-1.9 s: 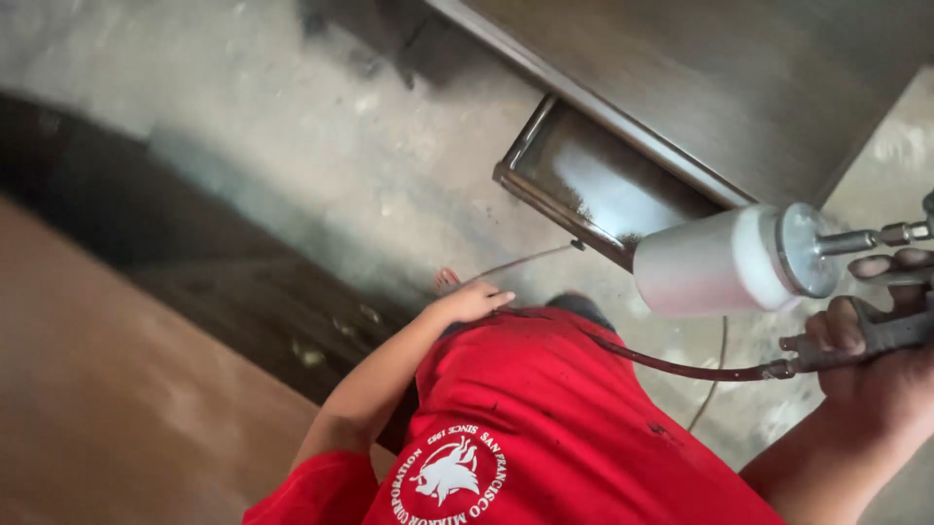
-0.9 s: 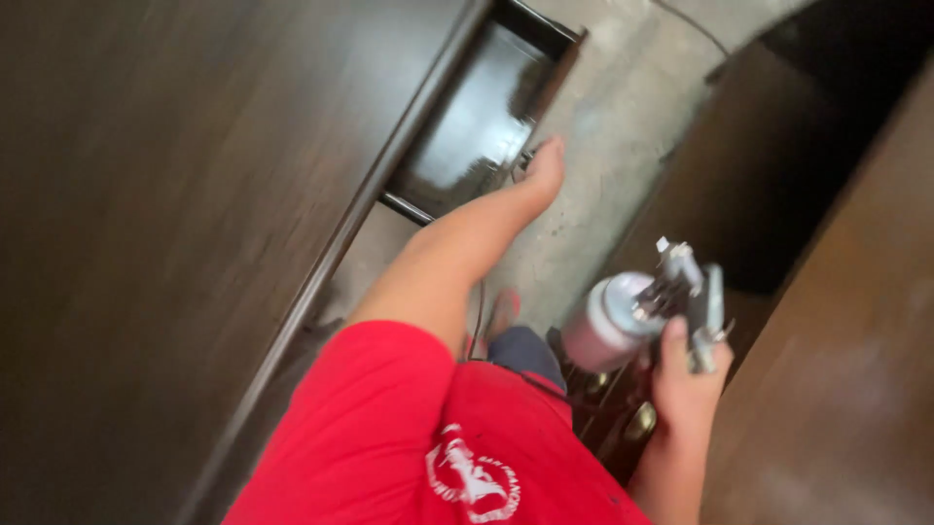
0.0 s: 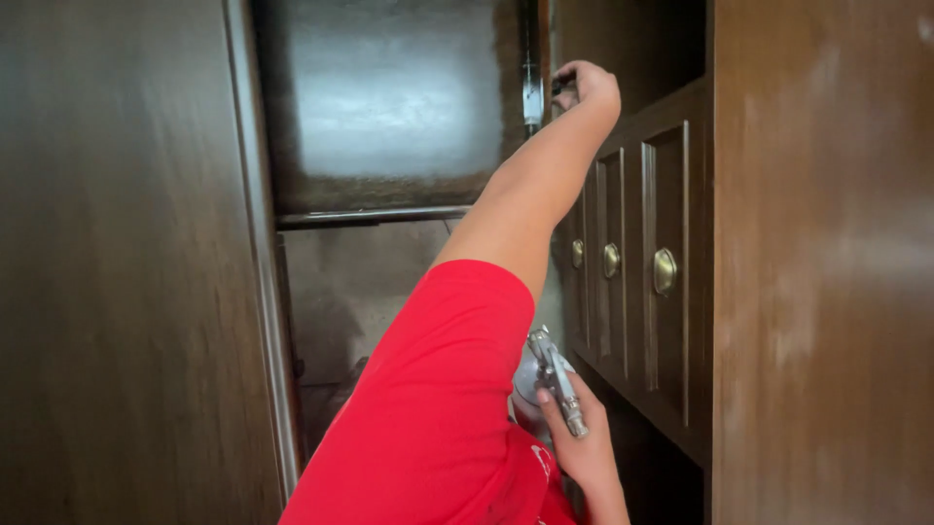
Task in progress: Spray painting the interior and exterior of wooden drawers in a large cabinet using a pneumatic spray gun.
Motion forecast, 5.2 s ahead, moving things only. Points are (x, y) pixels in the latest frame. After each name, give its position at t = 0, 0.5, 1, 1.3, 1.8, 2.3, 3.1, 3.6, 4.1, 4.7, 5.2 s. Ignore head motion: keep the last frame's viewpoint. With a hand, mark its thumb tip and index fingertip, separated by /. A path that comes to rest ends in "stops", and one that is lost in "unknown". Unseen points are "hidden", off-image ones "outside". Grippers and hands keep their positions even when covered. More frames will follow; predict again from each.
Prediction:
spray gun with metal paint cup: (544, 379) (572, 380) (570, 336) (530, 358) (462, 352) (361, 328) (616, 243) (561, 95) (431, 85) (424, 84) (580, 152)
dark wooden drawer: (397, 90) (394, 118) stops
red air hose: (505, 386) (506, 398) (482, 401) (471, 454) (473, 459) (420, 432) (568, 382) (510, 305) (451, 291) (477, 285) (536, 347)
left hand: (556, 105)/(560, 96) (497, 220)/(512, 184) (317, 522)/(327, 485) outside/(282, 504) outside/(339, 502) (373, 524)/(365, 491) (480, 386)/(457, 395) (426, 369)/(424, 377) (394, 375)/(386, 386) (429, 378)/(409, 397) (443, 398)/(422, 407)
right hand: (542, 391)/(539, 382) (541, 389)/(556, 360) (533, 326)/(545, 319) (527, 338)/(536, 330) (453, 347)/(464, 346) (353, 314)/(363, 308) (631, 194)/(619, 219) outside/(582, 13) outside/(434, 23) outside/(421, 24) (554, 56)/(593, 72)

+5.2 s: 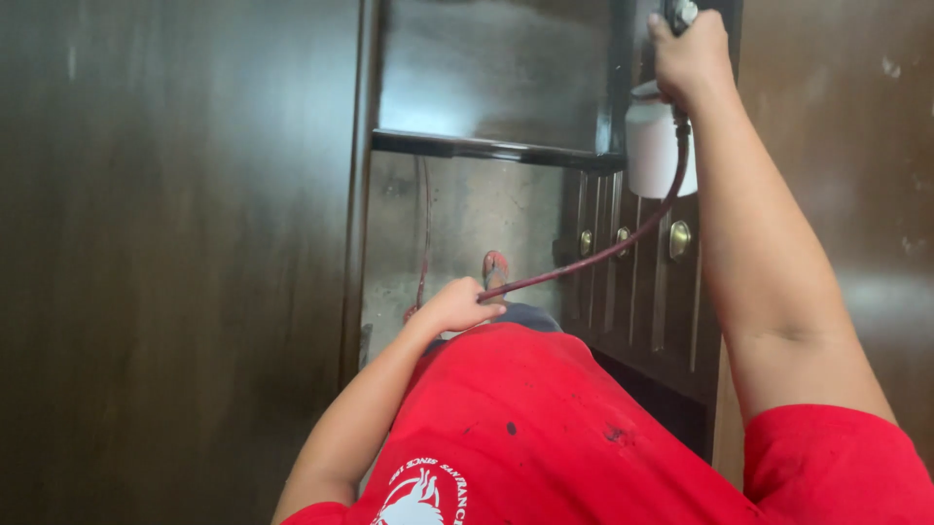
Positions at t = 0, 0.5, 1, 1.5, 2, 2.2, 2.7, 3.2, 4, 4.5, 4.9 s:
spray gun with metal paint cup: (657, 96) (545, 102) (537, 136) (629, 172) (502, 168) (475, 178) (610, 198) (687, 262) (823, 74) (815, 204) (769, 216)
dark wooden drawer: (496, 70) (496, 70) (496, 70) (496, 70) (496, 70) (496, 70) (496, 70) (496, 70) (496, 70) (545, 55) (490, 76)
red air hose: (601, 257) (530, 279) (512, 300) (558, 318) (510, 322) (499, 322) (567, 336) (649, 396) (778, 246) (803, 279) (665, 217)
left hand: (504, 309)/(480, 320) (456, 338)/(427, 352) (430, 355)/(403, 375) (467, 357)/(442, 372) (442, 370)/(429, 390) (429, 375)/(413, 393) (476, 356)/(460, 367) (544, 371)/(525, 364) (621, 283)/(605, 288) (711, 104)/(707, 111) (643, 109)/(634, 109)
right hand: (655, 13)/(678, 33) (544, 23)/(557, 51) (557, 59)/(558, 82) (637, 98)/(638, 120) (512, 100)/(515, 126) (490, 114)/(471, 129) (624, 130)/(618, 148) (687, 220)/(687, 251) (838, 16)/(834, 41) (869, 219)/(896, 195) (797, 222)/(770, 221)

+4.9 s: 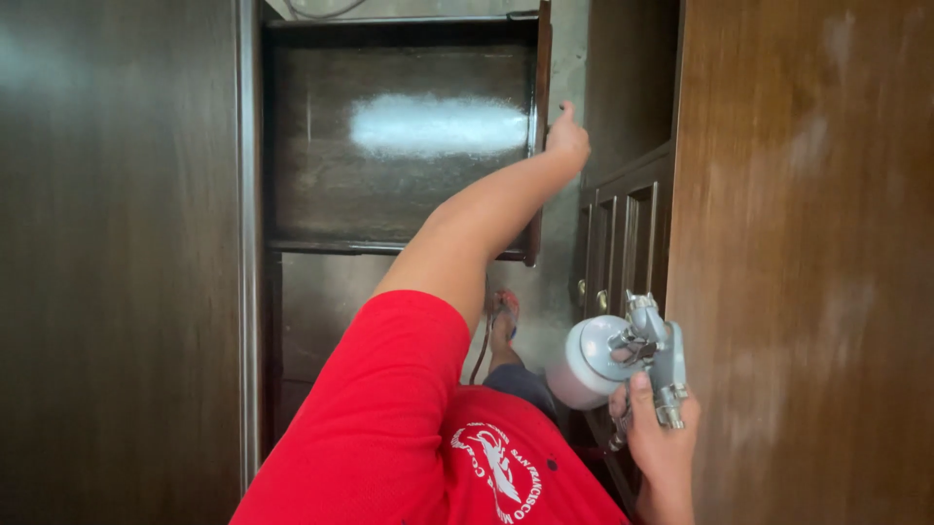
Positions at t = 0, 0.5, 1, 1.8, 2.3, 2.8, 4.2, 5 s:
spray gun with metal paint cup: (619, 350) (593, 324) (541, 228) (480, 72) (471, 64) (473, 68) (477, 78) outside
dark wooden drawer: (406, 137) (364, 143) (338, 157) (315, 156) (305, 161) (297, 170) hidden hidden
red air hose: (483, 347) (467, 306) (530, 336) (529, 154) (522, 138) (522, 138) (532, 140) (506, 96)
left hand: (576, 159)/(574, 154) (497, 137)/(500, 143) (438, 156)/(454, 163) (339, 155)/(355, 157) (314, 152)/(334, 161) (301, 150)/(320, 163) (318, 134)/(326, 165) (507, 272)/(506, 271)
right hand: (641, 369)/(629, 352) (608, 333)/(592, 333) (553, 218)/(543, 232) (468, 42)/(478, 56) (461, 35)/(470, 52) (466, 37)/(472, 55) (464, 51)/(472, 68) outside

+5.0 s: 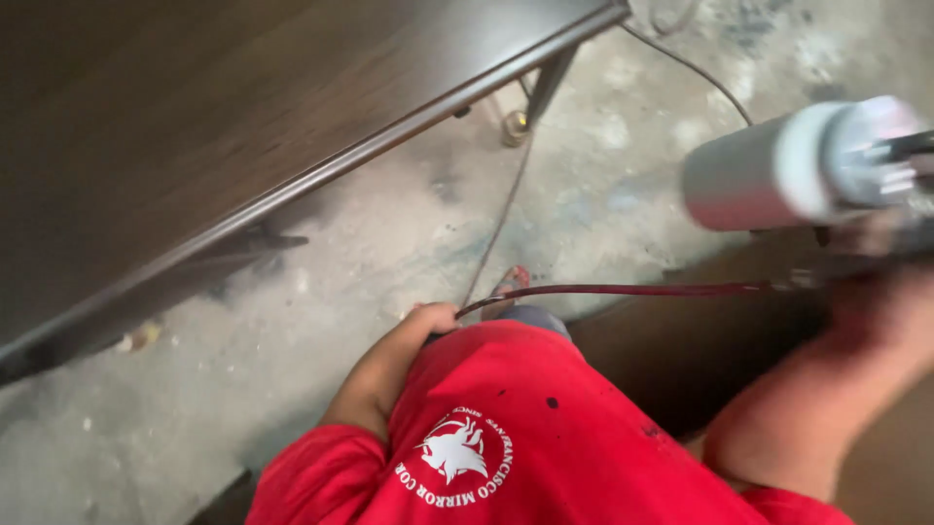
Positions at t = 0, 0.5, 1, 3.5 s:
spray gun with metal paint cup: (839, 163) (613, 278) (378, 281) outside
red air hose: (613, 289) (532, 370) (275, 406) outside
left hand: (464, 327)/(463, 321) (358, 392)/(347, 424) (182, 480)/(169, 511) unknown
right hand: (915, 181)/(906, 143) (664, 273)/(658, 288) (378, 275)/(390, 286) outside

